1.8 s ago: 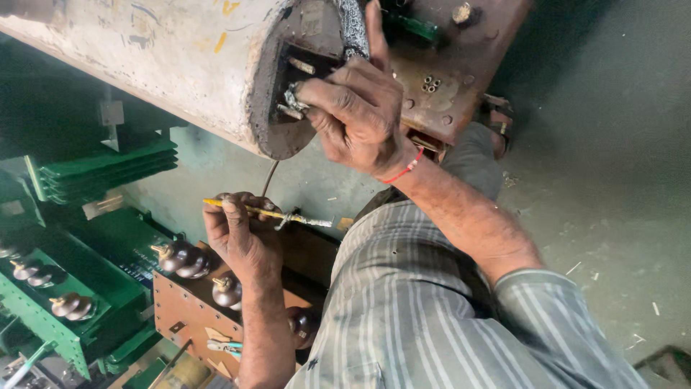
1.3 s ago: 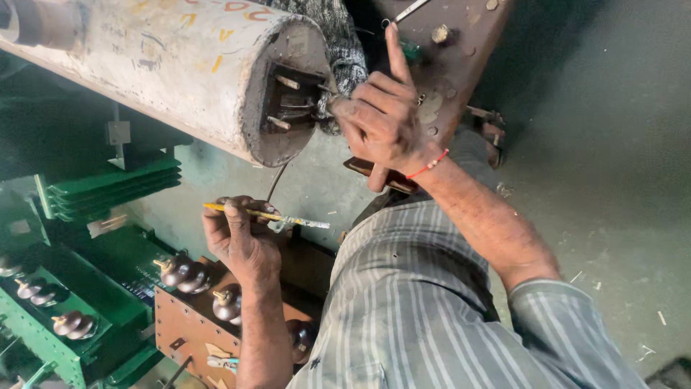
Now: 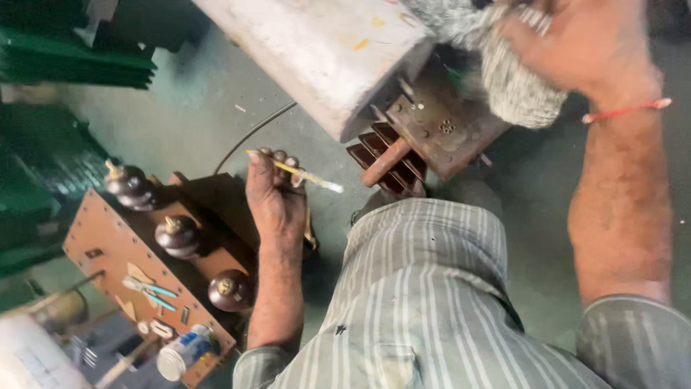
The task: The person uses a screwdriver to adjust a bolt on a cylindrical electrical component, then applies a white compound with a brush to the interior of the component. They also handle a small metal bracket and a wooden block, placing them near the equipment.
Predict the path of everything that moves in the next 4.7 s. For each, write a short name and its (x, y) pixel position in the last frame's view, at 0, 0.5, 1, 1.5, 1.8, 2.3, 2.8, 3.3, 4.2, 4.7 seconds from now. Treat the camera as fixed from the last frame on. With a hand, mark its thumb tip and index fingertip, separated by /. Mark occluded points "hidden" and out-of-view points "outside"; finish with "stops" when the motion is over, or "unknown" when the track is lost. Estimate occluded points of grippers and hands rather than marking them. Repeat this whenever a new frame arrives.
yellow paintbrush: (297, 172) (296, 244) (261, 295) (168, 354) (170, 358) (176, 346) (194, 317) (224, 308) (431, 116) (423, 125)
round can lid: (171, 364) (171, 364) (171, 364) (184, 347) (161, 373) (158, 374) (168, 365) (189, 347) hidden hidden
left hand: (251, 156)/(268, 158) (297, 237)/(292, 234) (278, 311)/(239, 302) (204, 347)/(171, 337) (170, 381)/(158, 355) (171, 385)/(159, 353) (184, 365)/(160, 351) (207, 348)/(174, 345) (285, 144)/(282, 69) (279, 108)/(332, 57)
right hand: (491, 82)/(485, 65) (401, 192)/(392, 128) (260, 283)/(263, 274) (171, 354)/(169, 348) (174, 355)/(167, 355) (175, 344)/(175, 338) (190, 311)/(195, 306) (239, 293)/(235, 295) (466, 141)/(458, 131) (452, 147)/(445, 138)

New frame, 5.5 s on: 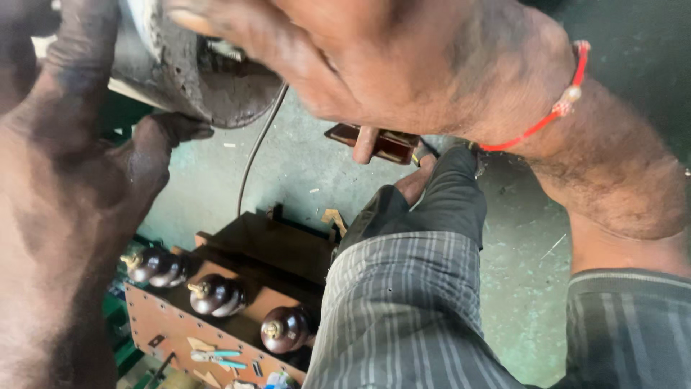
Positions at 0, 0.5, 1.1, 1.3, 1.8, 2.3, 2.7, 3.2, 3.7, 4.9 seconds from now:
yellow paintbrush: (267, 18) outside (257, 55) (231, 48) outside outside (355, 39) (315, 60) (354, 30) (350, 64)
left hand: (169, 121)/(111, 6) (170, 113)/outside (127, 109)/outside (124, 117)/(94, 1) (131, 121)/(87, 4) (145, 117)/outside (126, 121)/outside (120, 115)/outside (129, 116)/outside (118, 120)/outside
right hand: (240, 56)/(241, 35) (256, 62)/(245, 36) (310, 62)/(289, 33) (296, 56)/(266, 23) (310, 11)/outside (385, 9)/outside (358, 41)/(351, 14) (364, 81)/(359, 69) (391, 35)/(378, 31) (351, 100)/(361, 77)

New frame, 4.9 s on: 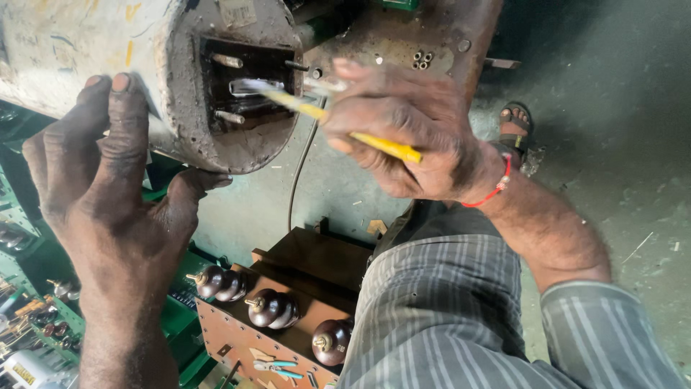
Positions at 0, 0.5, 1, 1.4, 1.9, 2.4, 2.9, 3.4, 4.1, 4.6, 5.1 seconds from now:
yellow paintbrush: (324, 115) (331, 117) (418, 100) (325, 178) (323, 142) (417, 134) (424, 90) (422, 115) (366, 232) outside (345, 381)
left hand: (163, 181)/(134, 99) (177, 180)/(131, 90) (179, 191)/(131, 100) (181, 194)/(136, 105) (182, 184)/(136, 82) (249, 177)/(135, 153) (296, 85)/(187, 155) (304, 96)/(190, 143) (330, 282)/(314, 285) outside (335, 387)/outside
right hand: (333, 142)/(333, 125) (336, 134)/(337, 114) (435, 89)/(420, 92) (316, 176)/(333, 166) (318, 163)/(326, 160) (416, 93)/(404, 141) (410, 74)/(408, 110) (411, 94)/(410, 126) (346, 243)/(354, 230) outside/(339, 388) (347, 388)/(345, 379)

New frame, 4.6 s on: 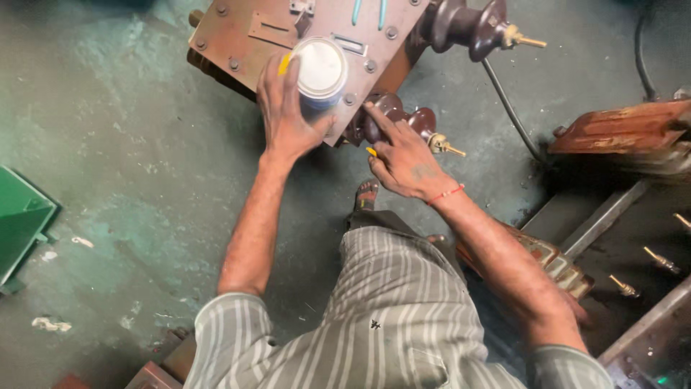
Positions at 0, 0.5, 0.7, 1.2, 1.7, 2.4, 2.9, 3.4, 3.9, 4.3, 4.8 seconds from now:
yellow paintbrush: (373, 152) (364, 143) (366, 143) (351, 123) (436, 73) (400, 64) (365, 27) outside (343, 2) stops
round can lid: (318, 67) (329, 67) (331, 70) (309, 60) (327, 71) (330, 74) (332, 67) (332, 71) (315, 70) stops
slotted metal bracket: (302, 5) (302, 5) (302, 5) (302, 5) (302, 5) (302, 5) (302, 5) (302, 5) (302, 5) (302, 5) outside
left hand: (331, 116)/(295, 60) (337, 99)/(334, 41) (339, 103)/(338, 44) (330, 95)/(320, 29) (335, 108)/(336, 46) (344, 110)/(341, 39) (348, 99)/(340, 38) (348, 99)/(336, 38) (355, 94)/(336, 24) outside outside
right hand: (375, 166)/(385, 160) (361, 150)/(371, 149) (360, 147)/(370, 146) (354, 133)/(362, 124) (454, 56)/(440, 59) (410, 62)/(407, 50) (362, 41)/(361, 20) (326, 10)/outside (350, 22)/outside (443, 242)/(451, 238) (437, 166)/(441, 154)

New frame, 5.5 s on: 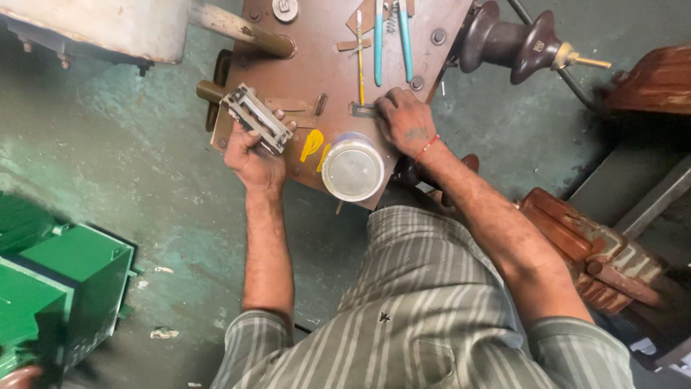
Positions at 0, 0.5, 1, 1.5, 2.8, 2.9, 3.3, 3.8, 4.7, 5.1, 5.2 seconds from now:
slotted metal bracket: (258, 118) (395, 173) (540, 327) (606, 374) outside outside outside outside outside outside outside
black rectangular gasket: (365, 110) (438, 199) (537, 357) outside outside outside outside outside outside outside outside
clear glass strip: (365, 110) (438, 199) (537, 358) outside hidden hidden hidden outside outside outside outside
left hand: (252, 129)/(248, 88) (422, 204)/(408, 161) (543, 350)/(545, 329) outside/(604, 378) outside outside outside outside outside stops
right hand: (375, 117)/(376, 102) (439, 219)/(452, 199) (515, 358)/(530, 350) outside/(588, 387) outside outside outside outside outside outside outside

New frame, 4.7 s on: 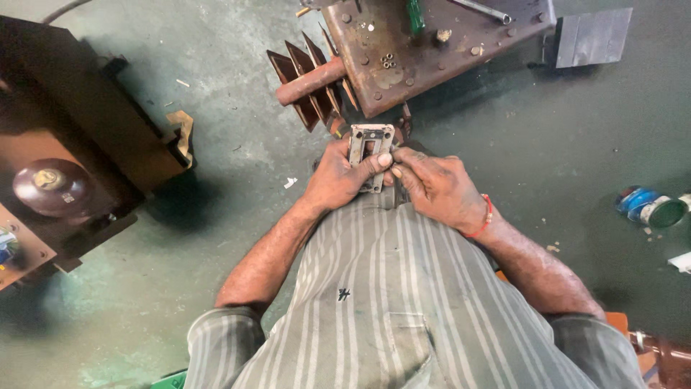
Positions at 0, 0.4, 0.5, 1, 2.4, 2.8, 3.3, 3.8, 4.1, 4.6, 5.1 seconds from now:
slotted metal bracket: (370, 156) (365, 153) (364, 150) (363, 141) (341, 86) (363, 33) (417, 90) (429, 87) (431, 85) (429, 88) (427, 95)
black rectangular gasket: (398, 182) (394, 176) (395, 173) (395, 169) (450, 98) (467, 100) (440, 89) (430, 88) (431, 82) (433, 92) (431, 100)
clear glass strip: (389, 190) (382, 184) (380, 183) (381, 178) (380, 96) (349, 10) outside hidden hidden hidden hidden
left hand: (386, 157)/(390, 148) (382, 155)/(383, 152) (381, 152)/(382, 152) (380, 144)/(382, 137) (356, 74)/(357, 74) outside (387, 80)/(400, 65) (408, 88)/(418, 66) (429, 89)/(415, 65) (416, 72)/(417, 63) (417, 79)/(405, 73)
right hand: (397, 171)/(390, 156) (396, 158)/(393, 147) (397, 159)/(394, 143) (395, 165)/(398, 133) (443, 110)/(452, 82) (469, 110)/(470, 85) (449, 97)/(447, 78) (440, 94)/(442, 84) (443, 96)/(448, 79) (454, 112)/(447, 84) (459, 108)/(443, 98)

